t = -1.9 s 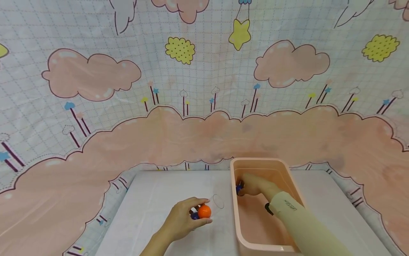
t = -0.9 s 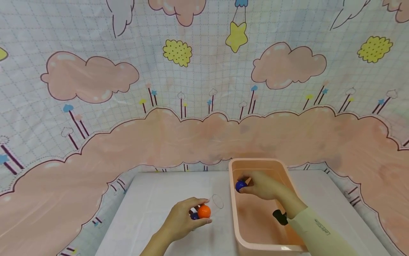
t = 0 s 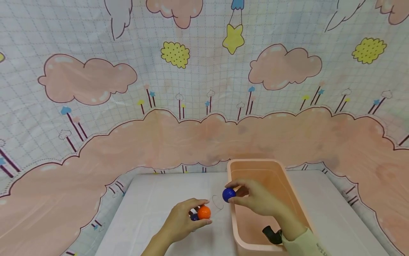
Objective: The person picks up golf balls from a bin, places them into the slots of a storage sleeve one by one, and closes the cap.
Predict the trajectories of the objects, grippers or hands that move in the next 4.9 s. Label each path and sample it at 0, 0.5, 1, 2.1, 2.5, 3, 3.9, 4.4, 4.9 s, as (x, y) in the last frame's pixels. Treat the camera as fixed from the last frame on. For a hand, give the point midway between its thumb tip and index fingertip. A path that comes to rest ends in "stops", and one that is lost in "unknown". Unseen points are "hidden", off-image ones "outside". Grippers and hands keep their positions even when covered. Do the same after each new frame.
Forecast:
blue golf ball: (229, 195) (227, 196) (224, 197) (221, 204) (219, 210) (216, 213) (212, 215) (208, 223) (207, 229)
clear golf ball sleeve with balls inside: (206, 211) (206, 211) (206, 211) (206, 215) (205, 220) (202, 223) (204, 224) (201, 232) (203, 238)
left hand: (207, 211) (207, 211) (208, 210) (208, 213) (208, 219) (205, 221) (207, 222) (204, 228) (205, 234)
right hand: (223, 195) (221, 195) (218, 196) (214, 204) (211, 210) (207, 212) (208, 213) (201, 222) (199, 226)

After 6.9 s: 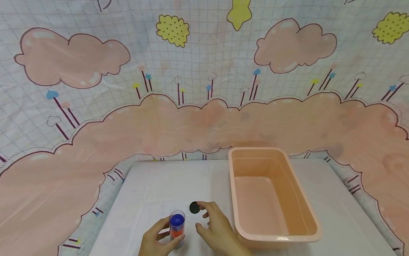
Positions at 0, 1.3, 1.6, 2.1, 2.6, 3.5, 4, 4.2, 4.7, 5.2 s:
blue golf ball: (177, 221) (179, 223) (180, 223) (181, 224) (182, 224) (185, 226) stops
clear golf ball sleeve with balls inside: (177, 229) (180, 230) (180, 230) (181, 230) (182, 231) (185, 233) (186, 231) (186, 230) stops
round black cap: (194, 207) (195, 207) (195, 207) (195, 208) (196, 208) (199, 207) (196, 213) (195, 210) (192, 212) (188, 214)
left hand: (177, 224) (179, 226) (180, 226) (181, 227) (182, 227) (185, 229) (186, 229) (186, 228) (186, 226) (187, 223)
right hand: (192, 212) (191, 208) (190, 208) (190, 209) (191, 208) (190, 204) (191, 209) (191, 209) (186, 211) (184, 213)

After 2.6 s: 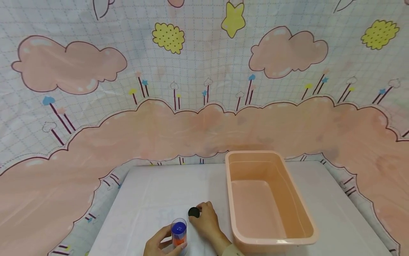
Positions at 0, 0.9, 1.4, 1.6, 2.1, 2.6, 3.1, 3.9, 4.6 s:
round black cap: (194, 213) (196, 212) (193, 218) (192, 214) (189, 216) (185, 218) (185, 215) (185, 216) (182, 213)
left hand: (179, 232) (182, 235) (183, 234) (183, 233) (183, 231) (184, 229) (183, 224) (183, 223) (181, 220)
right hand: (188, 213) (188, 209) (188, 213) (188, 214) (183, 215) (181, 217) (181, 214) stops

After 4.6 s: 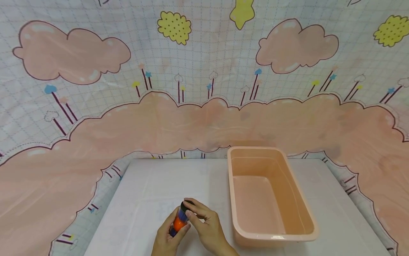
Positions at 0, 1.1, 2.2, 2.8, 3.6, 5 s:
clear golf ball sleeve with balls inside: (178, 223) (177, 224) (186, 221) (191, 215) (194, 211) (196, 206)
round black cap: (185, 207) (184, 209) (188, 211) (191, 205) (193, 199) (195, 195)
left hand: (182, 213) (182, 214) (188, 213) (191, 209) (193, 204) (190, 201)
right hand: (181, 207) (180, 209) (182, 211) (190, 208) (202, 220) (199, 221)

